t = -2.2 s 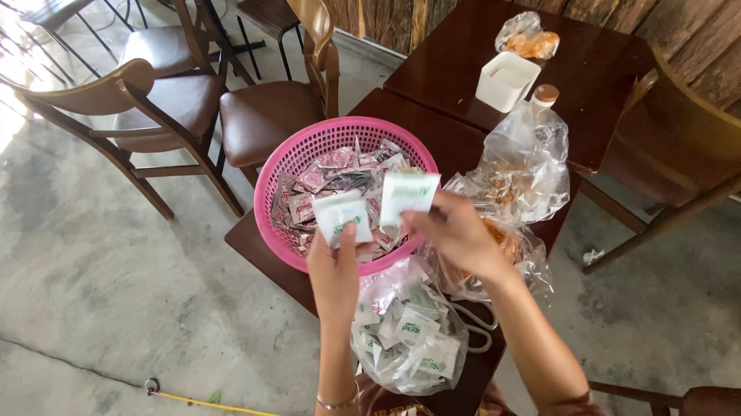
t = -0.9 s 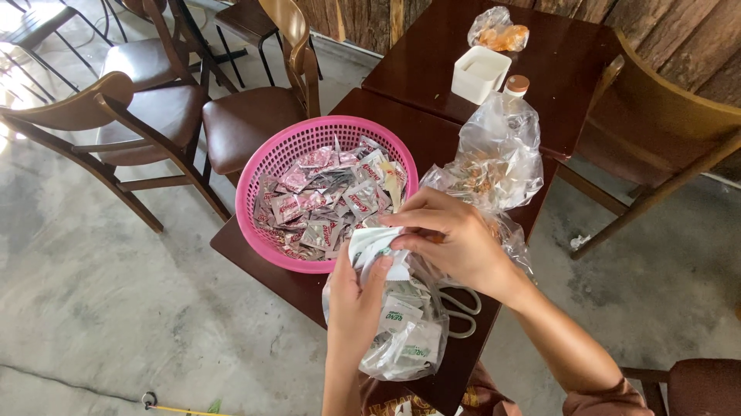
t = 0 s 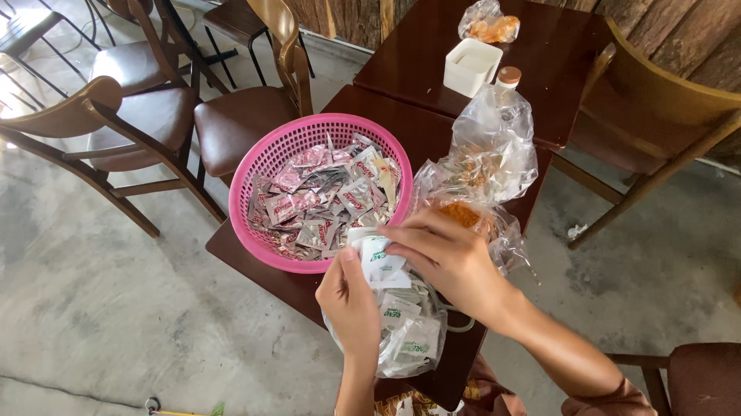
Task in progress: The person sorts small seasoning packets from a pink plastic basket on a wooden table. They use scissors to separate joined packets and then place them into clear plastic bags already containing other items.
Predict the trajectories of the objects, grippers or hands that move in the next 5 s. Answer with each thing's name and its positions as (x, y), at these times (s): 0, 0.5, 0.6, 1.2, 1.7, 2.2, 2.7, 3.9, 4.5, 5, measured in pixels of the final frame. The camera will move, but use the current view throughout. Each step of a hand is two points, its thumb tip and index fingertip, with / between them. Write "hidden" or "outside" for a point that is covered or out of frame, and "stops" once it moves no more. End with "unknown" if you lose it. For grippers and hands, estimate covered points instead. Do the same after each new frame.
stack of white packets with green print: (380, 259) (374, 256) (377, 258) (402, 279) (645, 234) (505, 189) (434, 324) (355, 351) (410, 365) (395, 361)
grey-handled scissors: (455, 318) (455, 318) (455, 318) (455, 318) (455, 318) (455, 318) hidden (473, 321) (518, 364) (441, 348)
left hand: (346, 252)/(366, 262) (384, 259)/(380, 248) (385, 261)/(383, 250) (409, 278)/(399, 261) (363, 312)/(366, 256) (394, 306)/(395, 267) (388, 336)/(365, 279) (359, 352)/(358, 331) (415, 369)/(410, 338) (395, 372)/(391, 343)
right hand: (391, 253)/(381, 228) (394, 249)/(392, 224) (394, 250)/(389, 217) (423, 279)/(437, 269) (557, 238)/(528, 234) (501, 203)/(495, 192) (466, 311)/(473, 321) (489, 337)/(481, 306) (481, 383)/(492, 363) (419, 365)/(442, 348)

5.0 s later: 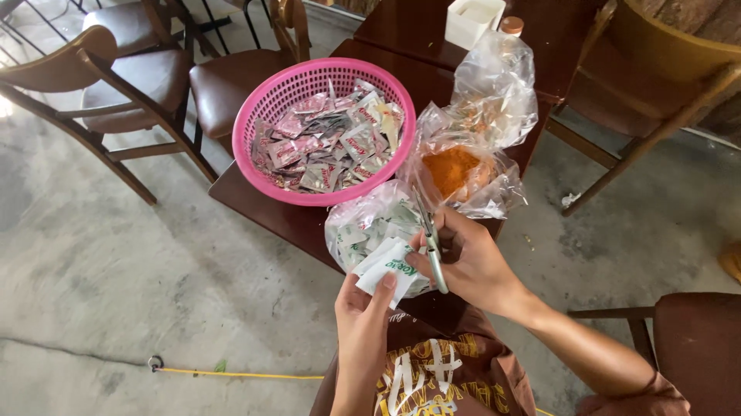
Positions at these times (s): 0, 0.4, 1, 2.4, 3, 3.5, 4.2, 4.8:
stack of white packets with green print: (388, 269) (351, 257) (351, 245) (359, 248) (320, 255) (404, 250) (535, 198) (530, 52)
grey-handled scissors: (431, 245) (435, 262) (414, 277) (404, 243) (455, 219) (458, 248) (455, 224) (455, 224)
left hand: (388, 276)/(384, 256) (351, 262)/(350, 246) (348, 252)/(349, 238) (356, 244)/(365, 240) (321, 250)/(326, 243) (409, 246)/(403, 227) (544, 194)/(536, 187) (514, 126)/(517, 89)
right hand: (411, 262)/(432, 248) (418, 276)/(422, 257) (399, 299)/(416, 263) (381, 253)/(430, 265) (447, 239)/(489, 234) (467, 262)/(476, 238) (543, 213)/(537, 198) (541, 45)/(540, 39)

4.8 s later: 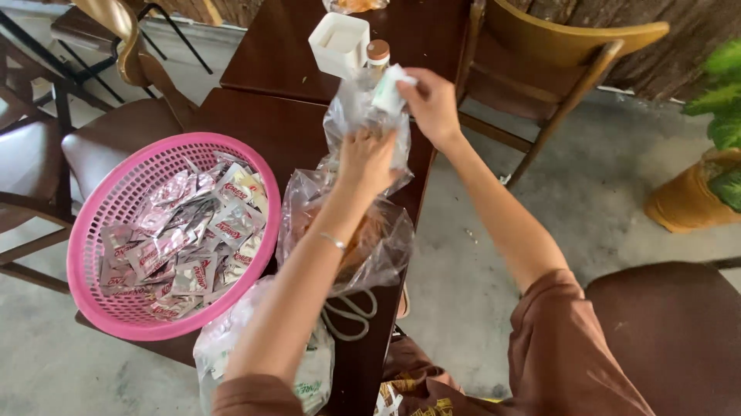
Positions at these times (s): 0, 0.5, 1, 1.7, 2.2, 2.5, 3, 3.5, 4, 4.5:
stack of white packets with green print: (393, 90) (368, 135) (365, 134) (368, 127) (366, 124) (365, 131) (366, 128) (384, 110) (386, 117) (371, 128)
clear bag of dried vegetable flakes: (366, 133) (364, 147) (364, 142) (370, 137) (375, 134) (377, 135) (379, 135) (383, 128) (391, 128) (391, 133)
left hand: (398, 171)/(390, 131) (322, 201)/(334, 196) (324, 198)/(332, 195) (322, 194)/(329, 188) (325, 179)/(333, 168) (324, 174)/(333, 161) (321, 173)/(332, 156) (324, 169)/(336, 153) (333, 173)/(339, 167) (340, 175)/(348, 170)
right hand: (400, 83)/(399, 74) (369, 135)/(366, 132) (359, 133)/(357, 127) (359, 120)/(362, 115) (361, 116)/(362, 111) (356, 119)/(361, 115) (356, 114)/(365, 111) (382, 96)/(383, 101) (377, 103)/(378, 100) (366, 113)/(367, 109)

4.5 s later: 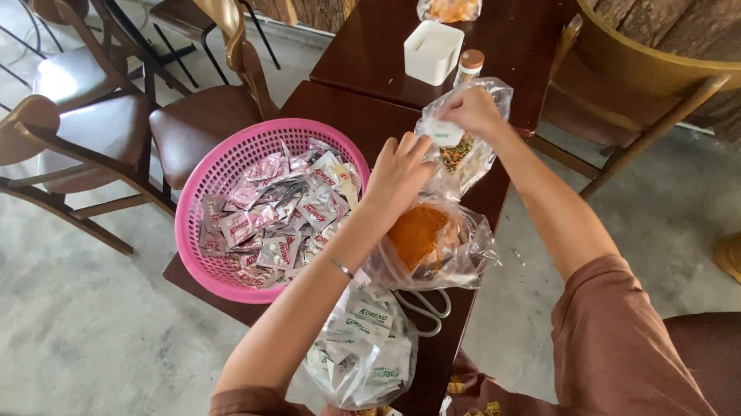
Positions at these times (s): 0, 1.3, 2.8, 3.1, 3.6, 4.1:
stack of silver packets with red print: hidden hidden hidden hidden (237, 175) (267, 177)
clear bag of dried vegetable flakes: (463, 139) (450, 129) stops
clear bag of white packets: (360, 344) (337, 340) (340, 331) stops
left hand: (415, 175)/(423, 171) (272, 307)/(268, 299) (280, 360)/(258, 322) (266, 363)/(245, 330) (187, 244)/(153, 221) (235, 189)/(223, 170)
right hand: (441, 116)/(441, 112) (315, 326)/(309, 313) (251, 233)/(218, 216) (249, 207)/(223, 200) (235, 164)/(231, 147) (275, 163)/(278, 155)

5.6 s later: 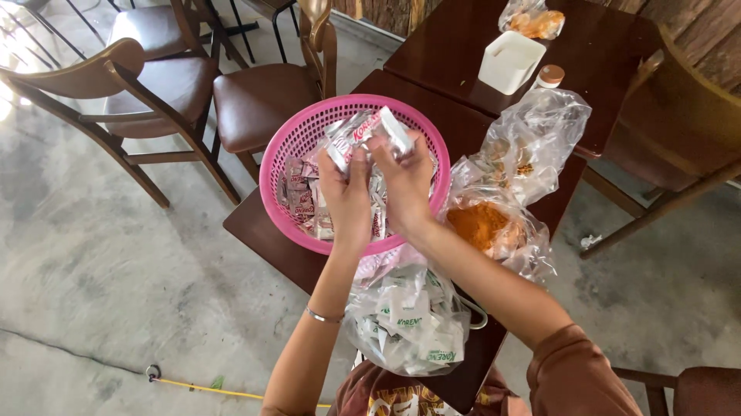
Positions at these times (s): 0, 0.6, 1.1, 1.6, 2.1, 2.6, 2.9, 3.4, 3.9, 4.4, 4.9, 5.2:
stack of silver packets with red print: (366, 136) (379, 182) (399, 206) (411, 227) (431, 240) (441, 248) (453, 246) (438, 265) (442, 262) (447, 273) (599, 149) (632, 150)
left hand: (363, 153)/(356, 141) (360, 198)/(363, 194) (384, 229)/(388, 206) (374, 226)/(380, 223) (426, 250)/(424, 258) (395, 251)/(408, 252) (469, 277)/(456, 246) (393, 260)/(421, 248) (444, 268)/(439, 258) (442, 271)/(436, 267) (376, 295)/(404, 244) (386, 274)/(399, 242)
right hand: (378, 145)/(387, 138) (391, 192)/(395, 176) (422, 242)/(423, 216) (453, 244)/(447, 240) (445, 244)/(455, 241) (499, 244)/(496, 244) (481, 237)/(488, 244) (467, 264)/(466, 236) (469, 257)/(473, 237) (481, 278)/(483, 269) (632, 148)/(622, 144) (637, 151)/(625, 145)

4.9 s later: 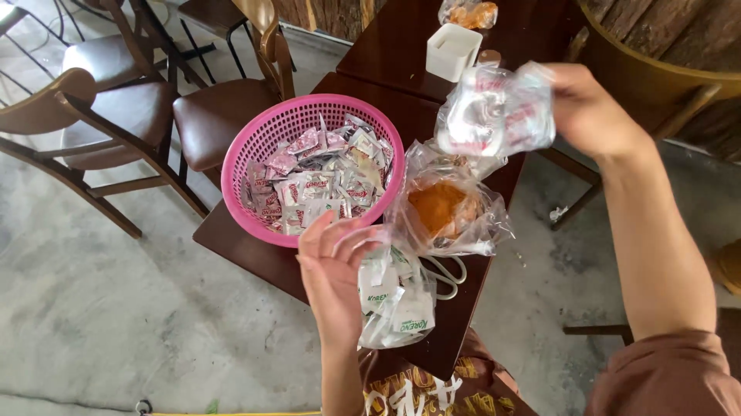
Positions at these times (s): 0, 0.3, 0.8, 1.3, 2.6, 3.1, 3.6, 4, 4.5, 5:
stack of silver packets with red print: (498, 111) (527, 108) (538, 130) (562, 113) (565, 97) (557, 91) (582, 98) (458, 249) (398, 354) (386, 331)
clear bag of white packets: (388, 295) (388, 295) (388, 295) (388, 295) (388, 295) (388, 295) (388, 295) (367, 289) (358, 275) (351, 273)
left hand: (305, 260)/(333, 215) (319, 244)/(331, 216) (360, 237)/(369, 212) (375, 244)/(386, 222) (383, 249)/(394, 229) (343, 244)/(352, 221) (319, 255)/(325, 234) (336, 264)/(329, 250) (300, 215)/(295, 223) (323, 288)/(310, 253)
right hand: (522, 105)/(516, 103) (532, 109)/(521, 105) (550, 122)/(541, 120) (585, 117)/(577, 117) (567, 119)/(570, 122) (574, 97)/(574, 103) (570, 123)/(577, 133) (492, 239)/(493, 245) (415, 347)/(412, 348) (409, 332)/(412, 327)

